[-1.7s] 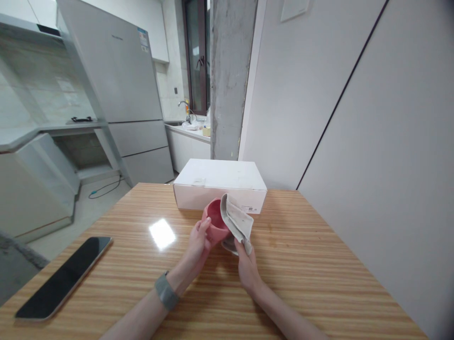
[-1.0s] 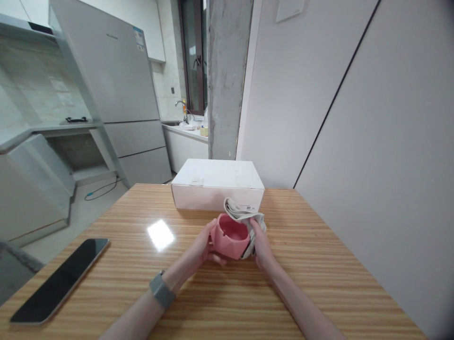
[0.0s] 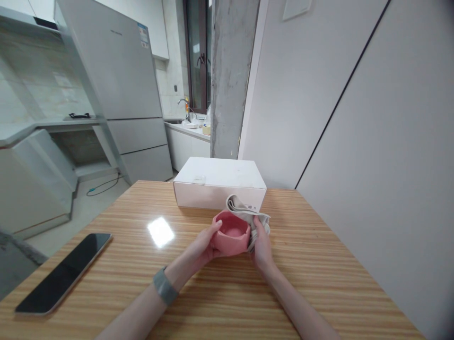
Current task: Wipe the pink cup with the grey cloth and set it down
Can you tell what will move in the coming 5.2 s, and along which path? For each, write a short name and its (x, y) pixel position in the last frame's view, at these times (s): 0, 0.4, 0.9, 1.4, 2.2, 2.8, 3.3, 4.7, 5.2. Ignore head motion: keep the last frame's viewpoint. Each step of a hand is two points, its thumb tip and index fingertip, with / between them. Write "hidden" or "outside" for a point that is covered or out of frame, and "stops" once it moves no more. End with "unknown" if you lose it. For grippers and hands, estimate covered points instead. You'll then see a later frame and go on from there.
pink cup: (231, 234) (223, 225) (223, 226) (226, 225) (236, 237) (229, 231) (215, 218) (233, 235) (219, 222)
grey cloth: (252, 220) (244, 219) (249, 221) (242, 246) (253, 221) (245, 227) (227, 248) (248, 229) (249, 259)
left hand: (223, 222)/(230, 225) (226, 226)/(217, 206) (228, 237)/(214, 205) (232, 242)/(215, 203) (235, 239)/(230, 224) (221, 223)/(223, 222) (221, 223)/(204, 205) (241, 256)/(228, 210) (225, 231)/(209, 203)
right hand: (254, 216)/(247, 212) (246, 227)/(242, 219) (259, 215)/(251, 211) (241, 218)/(226, 217) (256, 218)/(247, 214) (245, 219)/(235, 214) (230, 226)/(219, 224) (246, 218)/(237, 217) (257, 233)/(244, 239)

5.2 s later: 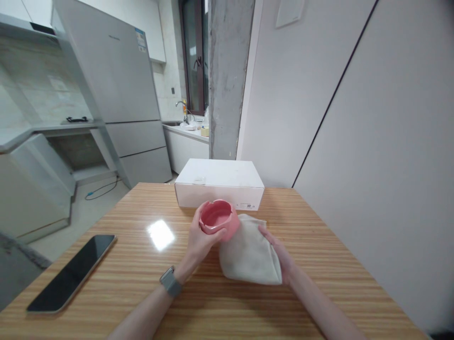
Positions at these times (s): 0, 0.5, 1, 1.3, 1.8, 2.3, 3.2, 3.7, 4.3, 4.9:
pink cup: (219, 220) (237, 228) (280, 227) (292, 226) (290, 226) stops
grey cloth: (249, 252) (328, 291) (325, 285) stops
left hand: (226, 229)/(210, 202) (244, 234)/(229, 208) (294, 238)/(276, 211) (306, 239)/(289, 213) (303, 241)/(285, 209) (267, 248)/(266, 231) (218, 287)/(220, 295) (218, 292)/(222, 297) (217, 294)/(220, 299) (217, 290)/(220, 299)
right hand: (255, 229)/(244, 236) (318, 265)/(309, 254) (322, 269)/(318, 246) (324, 267)/(320, 247) (323, 265)/(322, 247) (304, 259)/(298, 252) (240, 287)/(237, 298) stops

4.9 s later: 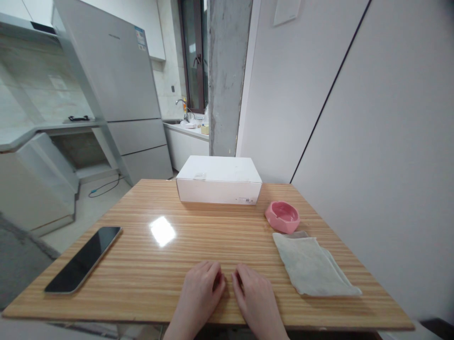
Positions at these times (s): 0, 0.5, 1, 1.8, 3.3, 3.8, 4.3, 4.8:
pink cup: (283, 217) (283, 217) (283, 217) (286, 218) (177, 208) stops
grey cloth: (312, 266) (312, 266) (312, 266) (312, 266) (315, 263) (281, 265) (183, 270) (146, 266)
left hand: (216, 275)/(219, 282) (217, 274)/(219, 282) (218, 275)/(222, 281) (299, 234)/(279, 202) (184, 212)/(165, 198) (226, 240)/(225, 225) (170, 265)/(171, 249) (186, 262)/(188, 257)
right hand: (237, 274)/(235, 285) (237, 274)/(236, 284) (236, 273)/(234, 283) (242, 281)/(238, 283) (289, 284)/(294, 273) (275, 278)/(271, 265) (258, 300)/(253, 286) (247, 272)/(244, 270)

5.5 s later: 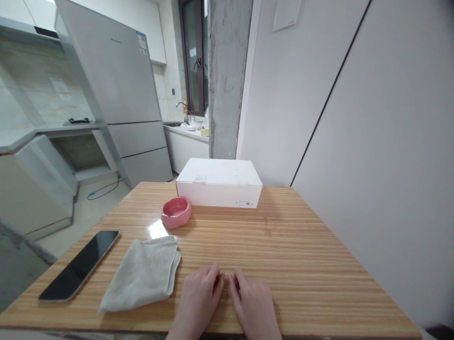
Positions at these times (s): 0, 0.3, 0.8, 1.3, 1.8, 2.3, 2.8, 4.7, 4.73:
pink cup: (177, 212) (177, 212) (177, 212) (177, 212) (177, 212) (176, 212) (185, 212) (222, 218) (222, 218)
grey cloth: (144, 274) (144, 274) (144, 274) (144, 274) (144, 274) (144, 274) (144, 274) (196, 270) (207, 268)
left hand: (217, 274)/(218, 284) (218, 274)/(218, 284) (219, 277)/(219, 287) (219, 277)/(219, 286) (219, 277)/(220, 285) (186, 219)/(176, 202) (194, 215)/(183, 202) (185, 273)/(191, 257) (195, 272)/(201, 254)
right hand: (233, 276)/(234, 286) (232, 277)/(234, 287) (232, 277)/(234, 288) (233, 277)/(234, 287) (232, 277)/(234, 288) (231, 278)/(234, 287) (233, 277)/(234, 287) (240, 268)/(221, 268) (243, 267)/(221, 265)

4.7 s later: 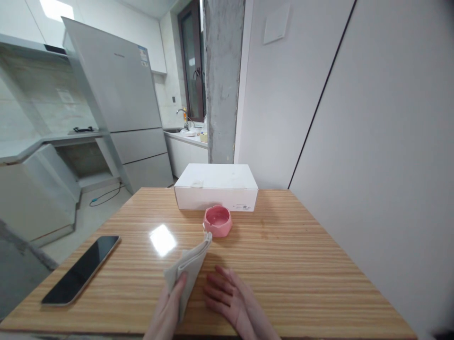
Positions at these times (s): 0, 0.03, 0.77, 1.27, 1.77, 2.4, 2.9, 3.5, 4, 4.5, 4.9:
pink cup: (218, 221) (218, 221) (218, 221) (226, 228) (220, 228) (213, 228) (217, 229) (215, 235) (219, 231) (215, 237) (222, 229)
grey cloth: (188, 270) (197, 267) (257, 216) (239, 210) (220, 238) (223, 224) (228, 225) (224, 233) (232, 227) (228, 233) (235, 224)
left hand: (182, 276)/(188, 260) (191, 275)/(198, 258) (225, 234)/(214, 206) (214, 214)/(222, 212) unknown
right hand: (234, 270)/(217, 271) (236, 268)/(217, 268) (257, 215)/(256, 214) (240, 226)/(238, 218) (221, 259)/(216, 245) (218, 244)/(213, 235) (223, 247)/(219, 241) (223, 251)/(219, 248) (227, 247)/(225, 244) (222, 252)/(216, 246) (229, 245)/(222, 237)

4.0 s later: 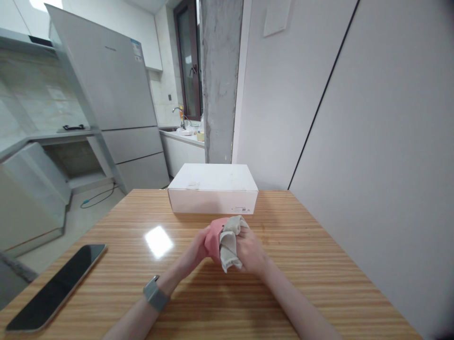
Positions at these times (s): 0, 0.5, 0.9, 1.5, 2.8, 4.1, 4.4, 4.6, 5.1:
pink cup: (216, 239) (211, 245) (220, 237) (211, 249) (211, 246) (217, 238) (211, 245) (205, 252) (220, 234)
grey cloth: (231, 243) (226, 251) (235, 241) (227, 255) (225, 257) (230, 249) (227, 254) (220, 261) (234, 243)
right hand: (225, 258)/(222, 253) (220, 264)/(213, 256) (228, 255)/(219, 245) (221, 268)/(216, 263) (220, 267)/(212, 255) (224, 259)/(217, 252) (221, 261)/(215, 254) (214, 269)/(210, 263) (226, 254)/(218, 244)

